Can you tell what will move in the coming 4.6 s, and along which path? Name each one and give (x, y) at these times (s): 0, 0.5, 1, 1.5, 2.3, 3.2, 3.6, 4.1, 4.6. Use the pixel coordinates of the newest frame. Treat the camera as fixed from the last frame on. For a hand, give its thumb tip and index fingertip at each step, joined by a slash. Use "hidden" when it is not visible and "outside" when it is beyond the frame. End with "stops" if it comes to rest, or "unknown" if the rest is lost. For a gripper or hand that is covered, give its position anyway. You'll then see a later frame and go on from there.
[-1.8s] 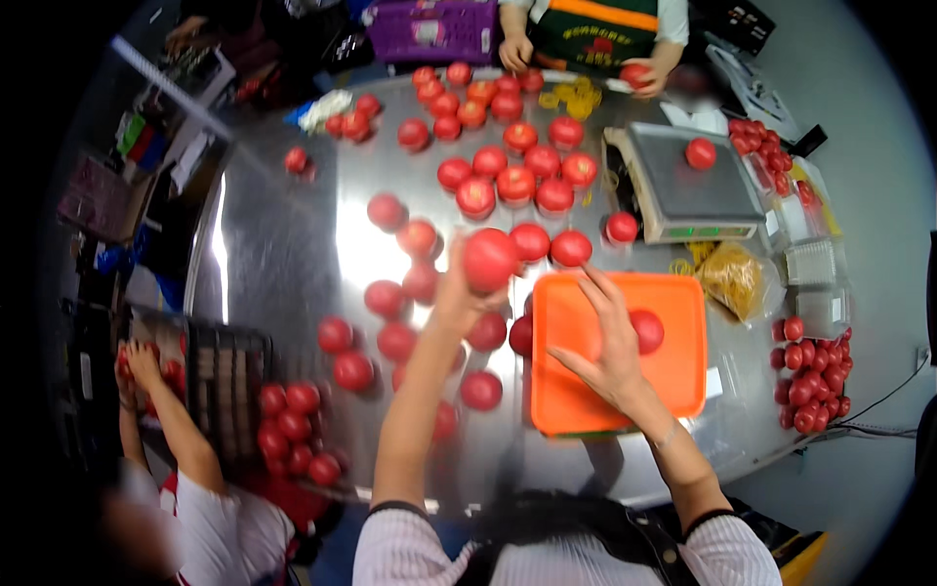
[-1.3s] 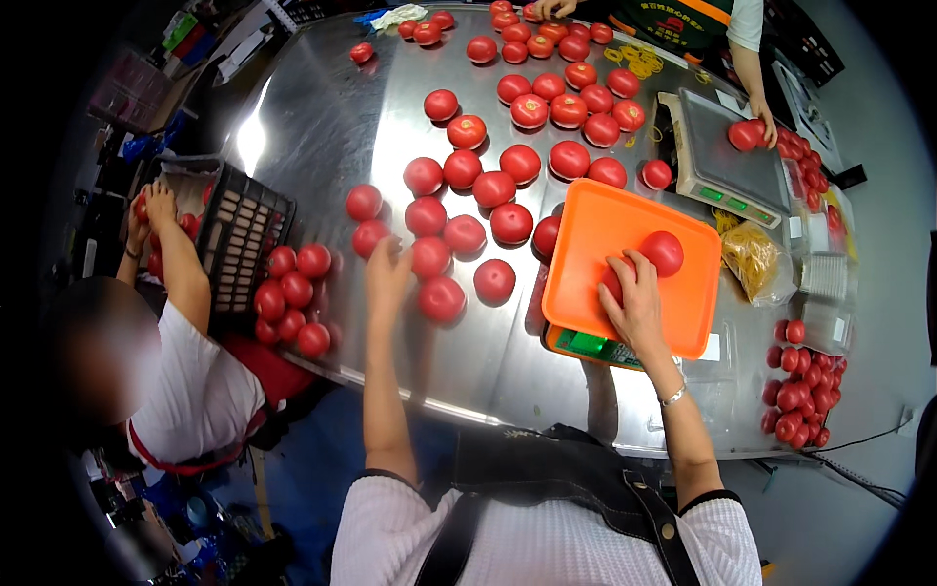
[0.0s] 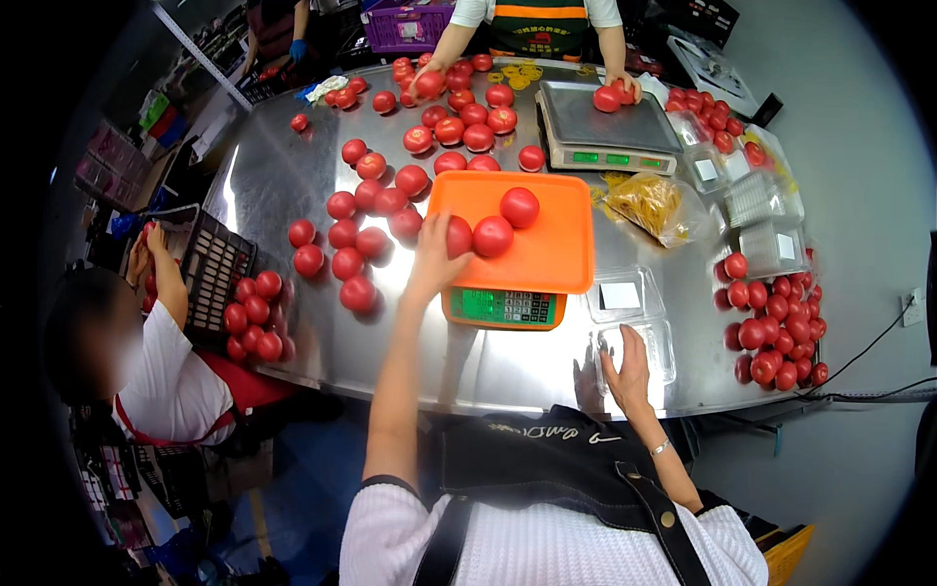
red tomato: (492, 236) (492, 236) (490, 241) (505, 253) (413, 350) (408, 355) stops
red tomato: (454, 236) (450, 234) (450, 234) (460, 234) (507, 251) (507, 251) (503, 248) (655, 344) (646, 372)
red tomato: (357, 293) (357, 293) (357, 293) (357, 293) (366, 288) (458, 253) (461, 250) (590, 333) (612, 380)
left hand: (468, 256)/(450, 207) (382, 280)/(346, 248) (417, 277)/(388, 242) (481, 249)/(460, 212) (385, 288)/(361, 268) (414, 285)/(371, 237) (474, 274)/(457, 226) (598, 354)/(597, 310) (614, 399)/(618, 362)
right hand: (605, 352)/(623, 326) (566, 286)/(577, 254) (488, 259)/(480, 221) (503, 269)/(497, 233) (423, 367)/(402, 334) (600, 311)/(603, 289) (496, 269)/(495, 235) (642, 358)/(652, 324) (641, 388)/(641, 361)

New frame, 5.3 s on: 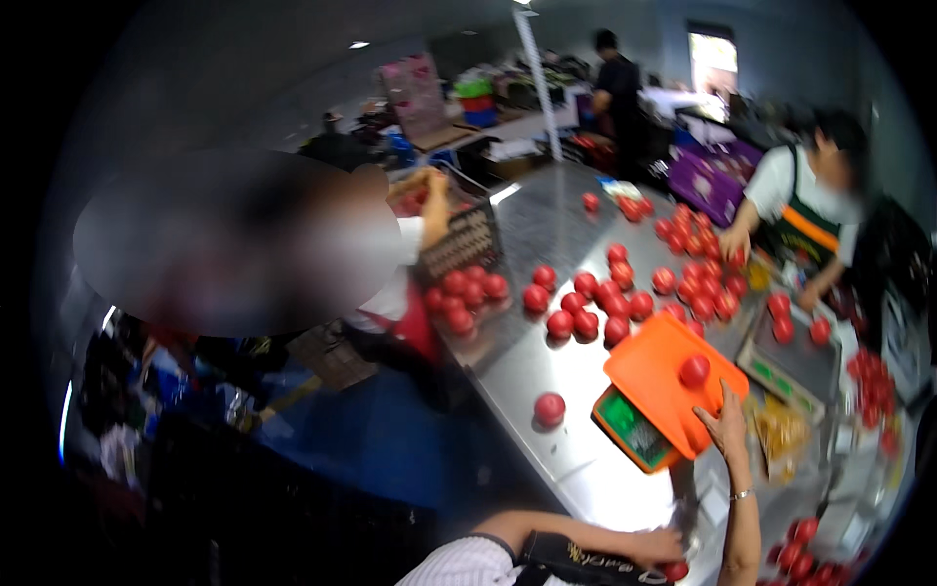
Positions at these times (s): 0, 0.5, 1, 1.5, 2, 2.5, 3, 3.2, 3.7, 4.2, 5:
red tomato: (694, 371) (710, 471) (697, 507) (684, 537) (687, 534) hidden hidden hidden hidden hidden hidden
clear plastic clamshell box: (699, 513) (699, 513) (699, 513) (678, 546) (672, 546) (690, 540) (699, 548) (699, 548) (702, 540) (673, 543) (134, 454)
left hand: (659, 564)/(674, 560) (657, 579)/(666, 566) (655, 571)/(671, 563) (649, 518)/(651, 498) (623, 534)/(630, 526) (672, 500)/(672, 501) (715, 502)/(713, 476) (727, 511)/(726, 513) (676, 525)/(696, 490) (681, 524)/(682, 506) (102, 459)/(117, 450)
right hand: (697, 410)/(725, 381) (702, 475)/(715, 459) (675, 535)/(682, 518) (730, 546)/(723, 533) outside/(673, 581) (778, 461)/(778, 471) (791, 482)/(785, 490) (734, 517)/(729, 521) (743, 530)/(745, 521) (691, 541)/(693, 531) (529, 509)/(529, 509)

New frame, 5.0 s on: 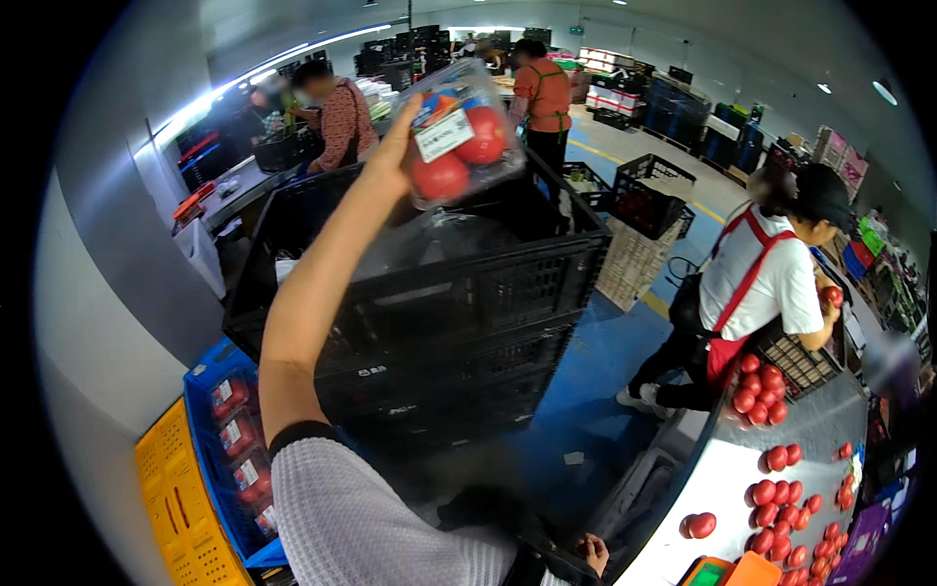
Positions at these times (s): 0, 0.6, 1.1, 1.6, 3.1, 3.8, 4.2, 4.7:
red tomato: (701, 524) (701, 524) (701, 524) (701, 524) (701, 524) (700, 523) (734, 517) (734, 517)
clear plastic clamshell box: (457, 135) (387, 257) hidden hidden hidden hidden hidden hidden
left hand: (417, 94)/(444, 110) (367, 250)/(360, 248) (485, 224)/(492, 204) (698, 424)/(709, 414) outside (681, 527)/(706, 512) (734, 520)/(754, 503) (772, 511)/(792, 502)
right hand: (590, 537)/(587, 536) (574, 517)/(573, 516) (585, 546)/(588, 540) unknown

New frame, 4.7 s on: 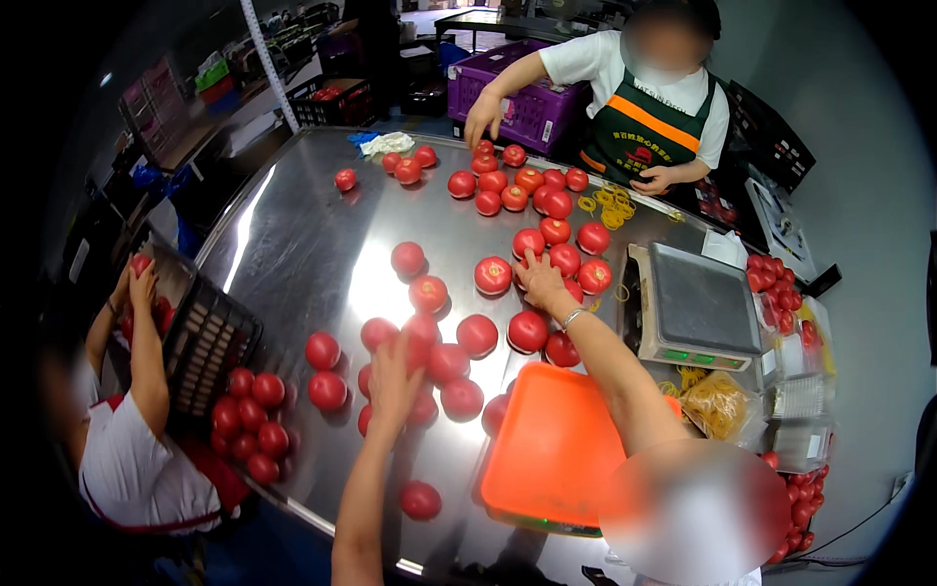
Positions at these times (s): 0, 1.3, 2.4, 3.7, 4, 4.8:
red tomato: (406, 349) (538, 415) (603, 460) (639, 525) (641, 526) (632, 531)
red tomato: (533, 274) (609, 418) (685, 486) (674, 529) stops
left hand: (420, 371)/(405, 332) (429, 502)/(399, 479) (620, 489)/(613, 448) (621, 544)/(617, 534) (624, 543)/(620, 536) (616, 561)/(610, 549)
right hand: (530, 292)/(517, 266) (629, 556)/(641, 538) (671, 501)/(700, 469) (692, 543)/(691, 535) (732, 485)/(704, 482) (687, 548)/(682, 544)

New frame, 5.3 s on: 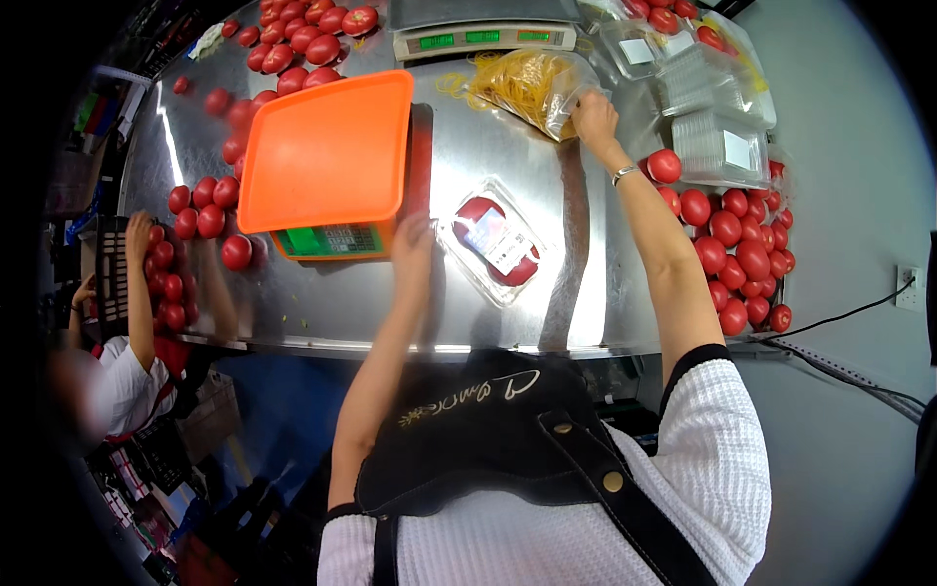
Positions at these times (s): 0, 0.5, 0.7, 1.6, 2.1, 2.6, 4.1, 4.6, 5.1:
clear plastic clamshell box: (495, 242) (495, 242) (516, 231) (506, 266) (218, 577) outside hidden hidden hidden
red tomato: (477, 221) (477, 221) (512, 206) (250, 516) outside hidden hidden hidden hidden
red tomato: (514, 261) (514, 261) (517, 260) (300, 502) (240, 572) hidden hidden hidden hidden
clear plastic clamshell box: hidden hidden hidden hidden hidden hidden (732, 91) (701, 89) (699, 85)
left hand: (430, 229)/(427, 214) (475, 171)/(465, 154) (527, 182)/(520, 159) (482, 252)/(473, 219) outside outside (321, 360)/(308, 349) (359, 317)/(355, 311) (361, 314)/(357, 310)
right hand: (570, 105)/(580, 104) (602, 95)/(601, 97) (546, 164)/(546, 171) (549, 237)/(535, 239) (325, 346)/(326, 343) (373, 380)/(374, 377) (699, 81)/(700, 79) (708, 78)/(715, 94) (705, 77)/(710, 89)

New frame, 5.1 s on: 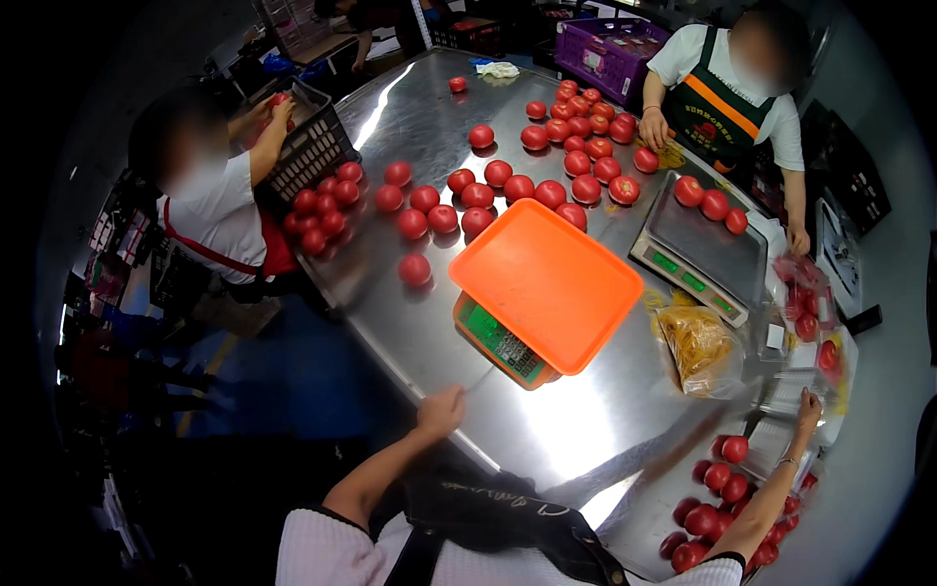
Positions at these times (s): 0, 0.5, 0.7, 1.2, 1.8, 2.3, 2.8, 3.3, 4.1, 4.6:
clear plastic clamshell box: (798, 393) (796, 394) (797, 398) (820, 383) (612, 435) stops
red tomato: (442, 218) (442, 218) (442, 218) (442, 218) (437, 216) (523, 245) (548, 263) stops
red tomato: hidden hidden hidden hidden (423, 200) (423, 200) (423, 200) (447, 193) (498, 268) (499, 264)
red tomato: (461, 182) (461, 182) (461, 182) (461, 182) (461, 182) (461, 182) (461, 182) (473, 186) (529, 298) (546, 299)
left hand: (462, 398)/(460, 392) (456, 399)/(455, 392) (459, 398)/(458, 391) (462, 397)/(462, 391) (459, 233)/(462, 209) (534, 277)/(543, 228) (419, 189)/(414, 168) (459, 197)/(457, 193) (498, 248)/(507, 250) (402, 234)/(405, 221)
right hand: (806, 388)/(803, 399) (805, 386)/(803, 396) (808, 390)/(806, 398) (795, 402)/(798, 390) (629, 433)/(631, 400) (533, 253)/(554, 235) (498, 209)/(511, 191) (468, 197)/(467, 178) (556, 283)/(560, 296) (598, 336)/(611, 329)

